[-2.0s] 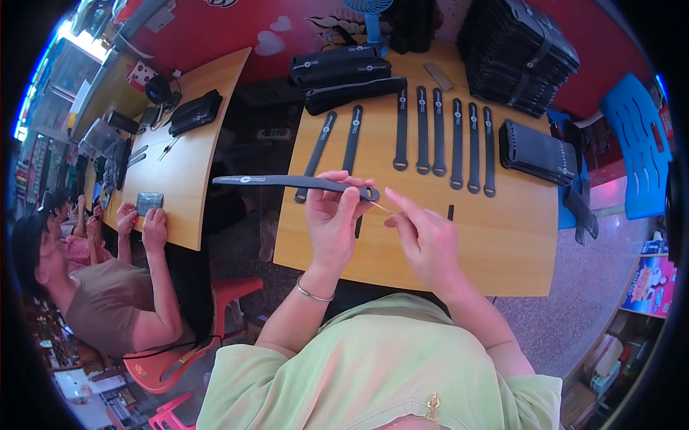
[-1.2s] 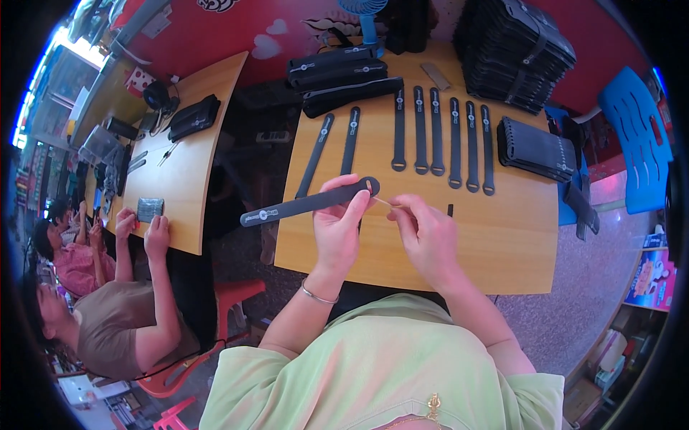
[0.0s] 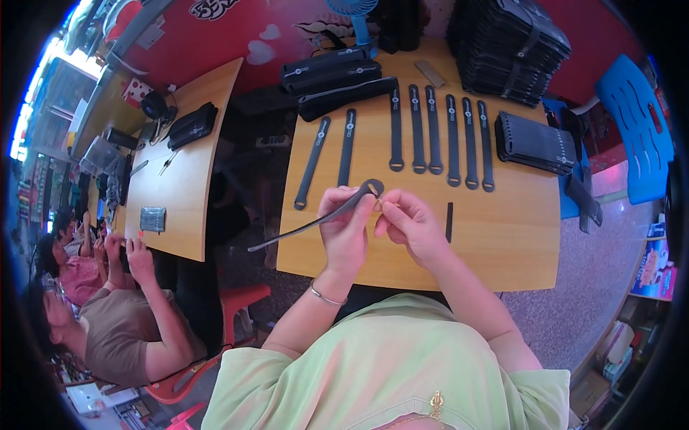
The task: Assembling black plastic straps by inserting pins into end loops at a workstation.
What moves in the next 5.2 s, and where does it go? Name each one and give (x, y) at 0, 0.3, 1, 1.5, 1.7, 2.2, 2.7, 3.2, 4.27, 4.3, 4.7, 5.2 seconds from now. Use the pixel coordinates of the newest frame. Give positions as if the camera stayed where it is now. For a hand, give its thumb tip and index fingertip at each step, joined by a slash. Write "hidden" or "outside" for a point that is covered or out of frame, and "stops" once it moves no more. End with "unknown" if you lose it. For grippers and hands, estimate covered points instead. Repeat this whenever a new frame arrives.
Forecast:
black strap with loop end and white logo: (320, 221) (322, 224) (329, 208) (329, 238) (330, 240) (323, 231) (316, 155) (332, 154) (354, 163) (354, 168) (352, 180) (352, 172)
thin wooden pin: (379, 201) (379, 198) (376, 182) (367, 191) (368, 191) (367, 197) hidden hidden hidden hidden hidden hidden
left hand: (370, 197)/(354, 193) (371, 199)/(359, 195) (374, 190)/(369, 188) (377, 192)/(375, 207) (378, 192)/(380, 205) (378, 196)/(385, 210) (390, 196)/(379, 199) (387, 199)/(380, 201) (402, 200)/(392, 204) (402, 200)/(392, 205) (401, 204)/(395, 207) (399, 208)/(392, 214)
right hand: (389, 200)/(385, 201) (388, 199)/(391, 187) (389, 198)/(391, 175) (386, 203)/(388, 176) (390, 202)/(391, 173) (401, 202)/(384, 187) (400, 204)/(394, 193) (403, 207)/(401, 199) (414, 203)/(410, 199) (415, 203)/(411, 199) (419, 214)/(417, 210) (415, 208)/(412, 204)

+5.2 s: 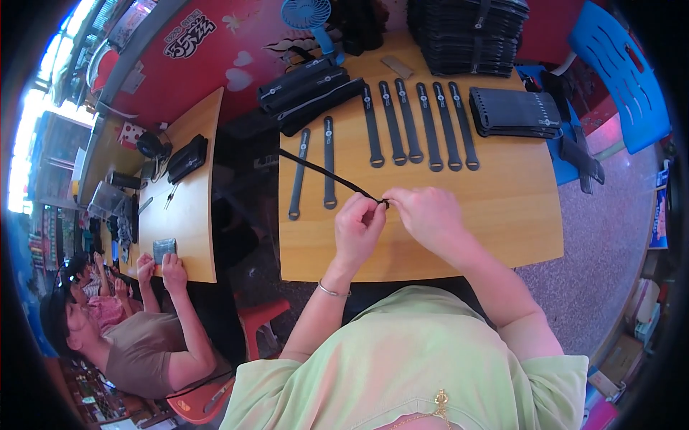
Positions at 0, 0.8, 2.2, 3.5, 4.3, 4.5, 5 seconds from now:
black strap with loop end and white logo: (334, 176) (355, 190) (398, 180) (419, 184) (482, 210) (494, 224) (395, 245)
black strap with loop end and white logo: hidden hidden hidden hidden (498, 193) (539, 195) (592, 184)
left hand: (385, 203)/(379, 210) (405, 206)/(399, 211) (431, 233)/(431, 237) (421, 226)/(430, 214) (483, 217)/(483, 226) (482, 235)/(481, 243) (391, 253)/(393, 267)
right hand: (400, 201)/(397, 197) (423, 207)/(426, 207) (425, 245)/(410, 200) (427, 246)/(405, 224) (518, 177)/(498, 180) (571, 164)/(561, 163) (622, 183)/(614, 170)

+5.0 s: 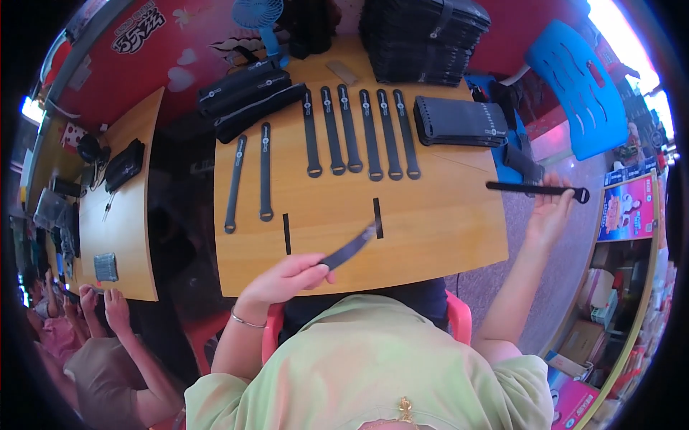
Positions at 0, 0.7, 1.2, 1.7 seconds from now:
black strap with loop end and white logo: (336, 259) (347, 278) (327, 225) (313, 214)
black strap with loop end and white logo: (538, 190) (443, 194) stops
left hand: (332, 268)/(335, 281) (334, 283)/(343, 291) (295, 227)/(294, 226) (274, 213)/(273, 211)
right hand: (571, 189)/(562, 177) (410, 235)/(397, 215) (385, 216)/(379, 215) (370, 206)/(364, 206)

